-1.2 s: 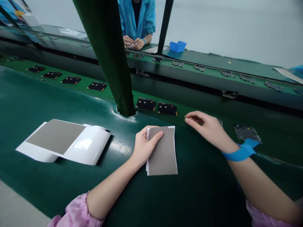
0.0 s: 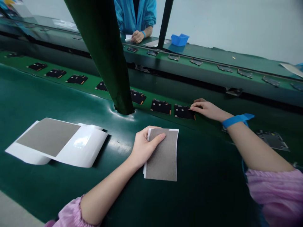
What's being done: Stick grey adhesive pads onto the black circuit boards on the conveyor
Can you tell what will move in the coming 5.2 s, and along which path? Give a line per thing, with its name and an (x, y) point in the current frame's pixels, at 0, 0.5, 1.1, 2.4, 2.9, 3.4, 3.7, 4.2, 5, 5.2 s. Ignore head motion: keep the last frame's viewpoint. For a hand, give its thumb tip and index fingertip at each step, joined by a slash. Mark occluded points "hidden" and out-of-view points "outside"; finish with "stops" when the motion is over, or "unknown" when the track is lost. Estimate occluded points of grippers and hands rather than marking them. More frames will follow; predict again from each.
right hand: (188, 108)/(189, 111) (194, 107)/(197, 105) (169, 128)/(171, 132) (167, 129)/(169, 132) (180, 105)/(181, 109) (183, 108)/(187, 108) (176, 117)/(176, 119) (165, 129)/(167, 133) (168, 102)/(170, 104) (172, 99)/(175, 96)

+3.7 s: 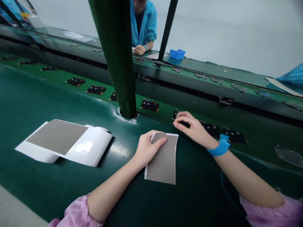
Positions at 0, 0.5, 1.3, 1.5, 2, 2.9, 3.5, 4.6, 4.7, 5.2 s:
grey adhesive pad sheets on white backing: (161, 158) (161, 158) (161, 158) (161, 157) (160, 157) (159, 151) stops
left hand: (166, 138)/(165, 136) (166, 137)/(164, 139) (166, 138)/(166, 135) (166, 137)/(164, 135) (165, 135)/(163, 136) (160, 131)/(158, 134) (161, 131)/(159, 136) (158, 126)/(157, 132) stops
right hand: (175, 121)/(175, 124) (166, 132)/(167, 136) (168, 109)/(169, 110) (171, 105)/(173, 103) (161, 129)/(164, 133) (157, 106)/(158, 108) (160, 107)/(163, 102) (157, 118)/(160, 123) (157, 116)/(160, 120) (155, 105)/(156, 109)

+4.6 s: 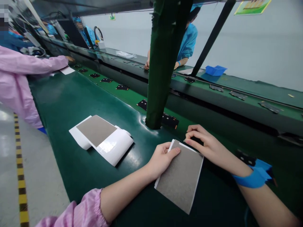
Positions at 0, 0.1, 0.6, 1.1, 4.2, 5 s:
grey adhesive pad sheets on white backing: (180, 177) (180, 175) (180, 175) (179, 175) (185, 183) (186, 184)
left hand: (184, 147)/(181, 152) (184, 147)/(181, 152) (185, 147)/(182, 153) (185, 148)/(181, 152) (195, 162)/(184, 158) (194, 161)/(188, 159)
right hand: (184, 137)/(186, 143) (184, 134)/(186, 139) (181, 120)/(181, 125) (186, 123)/(188, 119) unknown

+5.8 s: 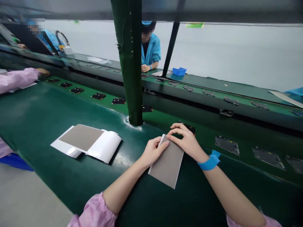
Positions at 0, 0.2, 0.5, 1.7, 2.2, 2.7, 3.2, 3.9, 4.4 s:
black circuit board: (188, 129) (188, 129) (188, 129) (212, 133) (214, 137) (200, 130) (178, 120) stops
right hand: (166, 134)/(168, 137) (170, 131)/(170, 135) (197, 126)/(199, 130) (218, 133)/(223, 132) (212, 142)/(217, 136) unknown

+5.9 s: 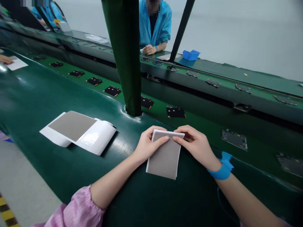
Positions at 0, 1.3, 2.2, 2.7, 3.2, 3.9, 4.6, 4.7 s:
left hand: (169, 136)/(166, 133) (172, 140)/(169, 140) (170, 138)/(167, 138) (169, 137)/(165, 137) (170, 137)/(164, 138) (171, 139)/(166, 139) stops
right hand: (173, 136)/(173, 134) (175, 139)/(175, 143) (182, 136)/(182, 137) (195, 126)/(195, 129) (224, 123)/(223, 127) (225, 125)/(225, 127) (193, 134)/(192, 138) (204, 127)/(203, 130)

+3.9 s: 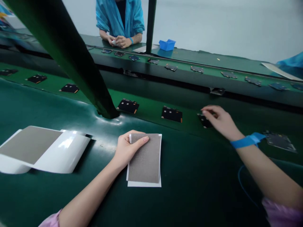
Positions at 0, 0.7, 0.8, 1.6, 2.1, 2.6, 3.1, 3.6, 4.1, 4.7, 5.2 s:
grey adhesive pad sheets on white backing: (144, 160) (144, 161) (145, 161) (144, 161) (145, 162) (146, 163) (169, 164) (168, 168) stops
black circuit board: (206, 119) (206, 119) (206, 119) (206, 119) (276, 127) (222, 125) (184, 124) (184, 124) (184, 124) (184, 124) hidden
left hand: (148, 137)/(145, 138) (149, 138)/(147, 139) (149, 138)/(147, 139) (150, 138)/(147, 140) (150, 138)/(146, 139) (150, 138)/(146, 138) (171, 140)/(165, 138) (175, 143)/(169, 141) stops
right hand: (201, 111)/(202, 113) (169, 128)/(170, 132) (180, 118)/(180, 121) (204, 114)/(207, 113) (258, 127)/(273, 127) (205, 126)/(213, 121) (236, 118)/(238, 113) (181, 140)/(182, 142) (192, 119)/(193, 123) (197, 120)/(198, 124) (186, 126)/(185, 127)

